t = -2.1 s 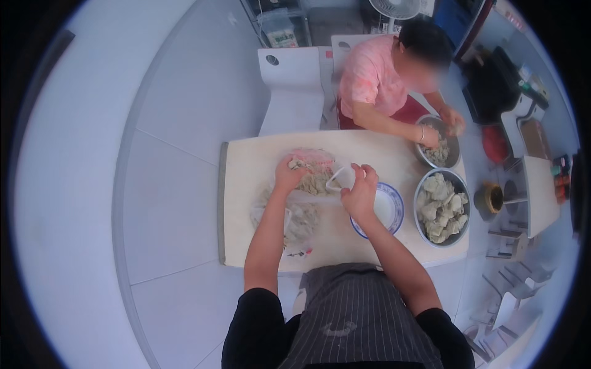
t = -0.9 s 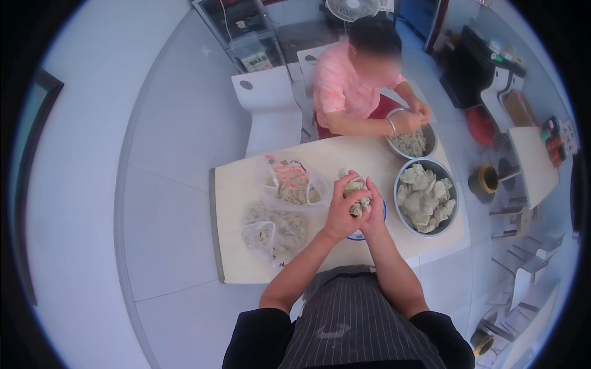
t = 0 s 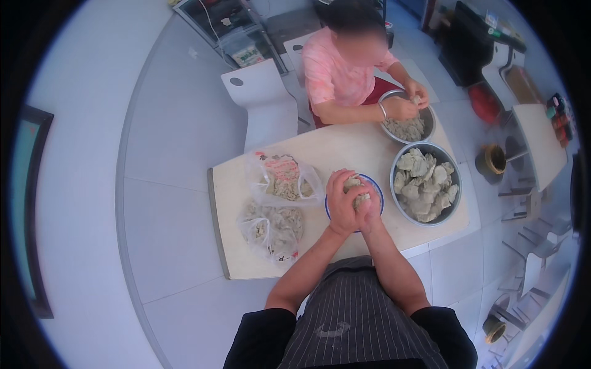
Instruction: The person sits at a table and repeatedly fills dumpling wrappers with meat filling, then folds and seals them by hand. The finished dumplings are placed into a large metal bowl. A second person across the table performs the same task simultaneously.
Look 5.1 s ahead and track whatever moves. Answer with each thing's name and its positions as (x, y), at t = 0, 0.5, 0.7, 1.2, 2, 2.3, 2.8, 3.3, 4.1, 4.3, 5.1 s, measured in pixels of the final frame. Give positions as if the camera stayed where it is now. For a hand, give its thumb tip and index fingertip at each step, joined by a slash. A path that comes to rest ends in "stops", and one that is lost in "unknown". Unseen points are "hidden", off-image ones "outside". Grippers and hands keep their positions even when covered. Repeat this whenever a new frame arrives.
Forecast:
handful of pale dumpling-like pieces: (356, 192) (357, 201) (358, 201) (350, 211) (358, 205) (356, 205) (357, 202) (364, 197) (352, 207) (353, 209) (345, 208)
left hand: (369, 196)/(365, 186) (360, 194)/(360, 186) (371, 201)/(368, 190) (367, 210)/(361, 206) (366, 198)/(361, 201) (364, 197)/(359, 198) (366, 193)/(359, 197) (375, 187)/(371, 187) (365, 210)/(367, 203) (370, 207)/(368, 204) (366, 198)/(360, 199)
right hand: (349, 190)/(349, 185) (365, 189)/(354, 186) (360, 189)/(349, 185) (356, 195)/(342, 195) unknown

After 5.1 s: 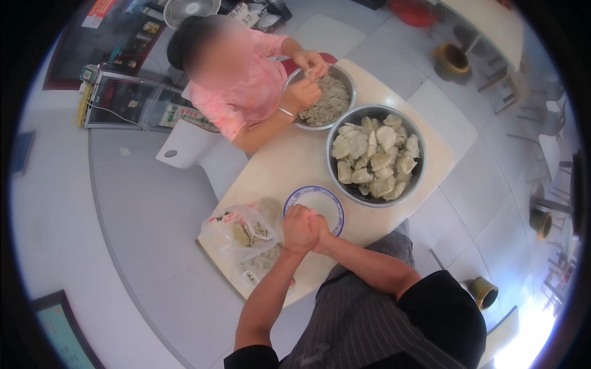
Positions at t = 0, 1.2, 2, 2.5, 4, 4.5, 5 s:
handful of pale dumpling-like pieces: (307, 226) (301, 227) (301, 226) (298, 229) (353, 181) hidden hidden
left hand: (315, 213)/(310, 217) (307, 211)/(303, 218) (306, 208)/(301, 217) (304, 211)/(298, 220) (347, 171)/(346, 168) (345, 176)/(348, 172) (243, 239)/(243, 236)
right hand: (307, 209)/(292, 210) (298, 216)/(290, 220) (297, 213)/(288, 217) (294, 215)/(284, 218) (350, 162)/(343, 166) (410, 136)/(406, 130) (390, 127)/(387, 117)

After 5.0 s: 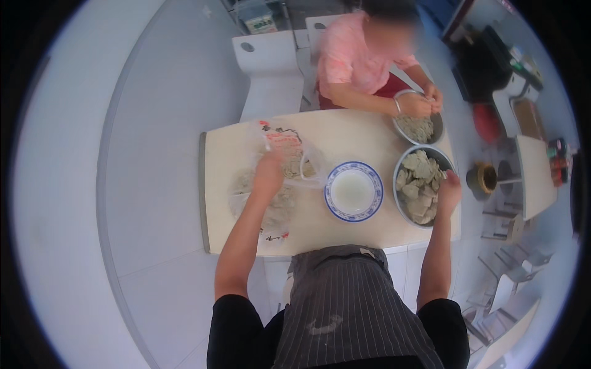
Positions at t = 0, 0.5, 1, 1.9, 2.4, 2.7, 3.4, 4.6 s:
handful of pale dumpling-like pieces: hidden hidden hidden (341, 176) (358, 183) (352, 184) (355, 186) (356, 193)
left hand: (279, 163)/(281, 160) (274, 153)/(273, 148) (280, 161)/(275, 143) (350, 177)/(340, 162) (374, 172)/(362, 175) (365, 166)/(356, 173) (354, 155)/(351, 164) (358, 206)/(362, 190)
right hand: (446, 179)/(448, 171) (381, 196)/(378, 192) (392, 214)/(390, 209) (348, 172)/(341, 173) (369, 181)/(355, 185) (360, 180)/(352, 190) (358, 182)/(356, 191) (370, 176)/(353, 189)

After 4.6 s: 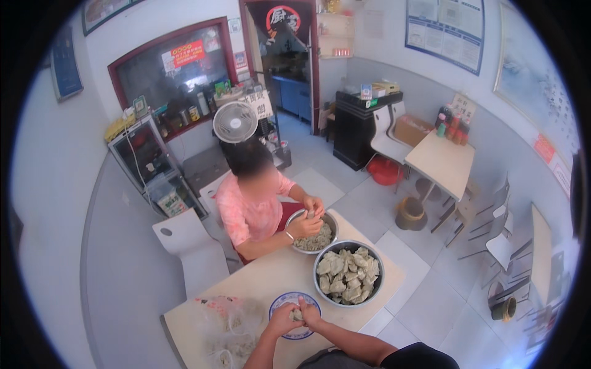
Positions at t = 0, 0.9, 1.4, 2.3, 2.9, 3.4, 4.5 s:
handful of pale dumpling-like pieces: (296, 315) (292, 317) (286, 305) (289, 312) (297, 317) (293, 323) (281, 321)
left hand: (302, 323)/(298, 311) (300, 322)/(297, 312) (285, 301)/(280, 299) (264, 298)/(265, 298) (305, 309)/(303, 309) (306, 317)/(297, 319) (294, 305)/(290, 311)
right hand: (299, 298)/(295, 314) (289, 312)/(286, 311) (289, 293)/(287, 296) (300, 302)/(298, 303) (298, 301)/(283, 307) (285, 310)/(276, 315) (272, 319)/(267, 321)

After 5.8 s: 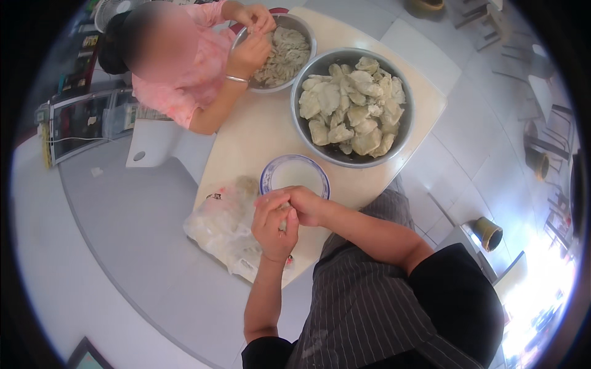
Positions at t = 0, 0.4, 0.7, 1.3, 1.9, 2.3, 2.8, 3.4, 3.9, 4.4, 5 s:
left hand: (294, 211)/(290, 211) (301, 208)/(290, 212) (288, 201)/(284, 206) (281, 194)/(281, 198) (278, 196)/(281, 199) (277, 195)/(280, 199) (274, 198)/(277, 202) (273, 192)/(275, 202) (273, 189)/(275, 199) (277, 185)/(278, 196) (277, 192)/(279, 198)
right hand: (273, 190)/(262, 203) (274, 184)/(270, 204) (270, 191)/(268, 207) (266, 205)/(267, 207) (267, 206)/(268, 209) (265, 210)/(266, 213) (264, 211)/(266, 214) (268, 198)/(261, 205) stops

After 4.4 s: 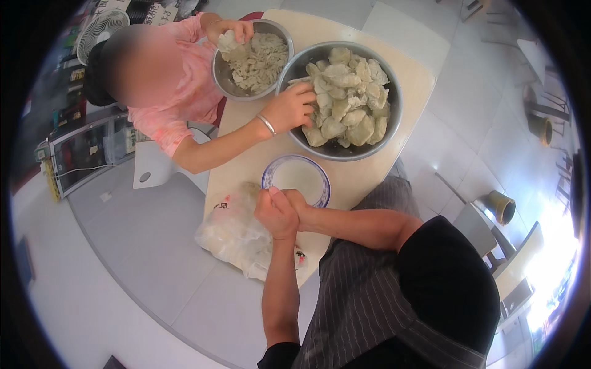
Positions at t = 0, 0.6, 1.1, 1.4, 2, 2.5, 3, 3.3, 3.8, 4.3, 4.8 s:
clear plastic bag with red print: (229, 212) (229, 212) (229, 212) (229, 212) (229, 212) (229, 212) (229, 212) (229, 212) (229, 212) (244, 202) (244, 196)
handful of pale dumpling-like pieces: (283, 209) (284, 211) (282, 207) (301, 190) (339, 150) (335, 124) hidden hidden hidden hidden hidden
left hand: (275, 187)/(278, 198) (275, 194)/(279, 199) (273, 192)/(276, 199) (275, 177)/(287, 185) (303, 140)/(316, 138) (310, 119)/(314, 110) (325, 125)/(315, 113) (325, 151)/(325, 141) (234, 227)/(232, 224) (261, 193)/(258, 189) (263, 185)/(255, 174)
right hand: (269, 196)/(263, 203) (269, 197)/(263, 205) (269, 194)/(263, 201) (295, 176)/(290, 182) (348, 147)/(343, 148) (347, 75)/(339, 77) (344, 89)/(330, 77) (335, 100)/(321, 91) (328, 93)/(319, 88) (320, 177)/(309, 176) (326, 191)/(319, 193)

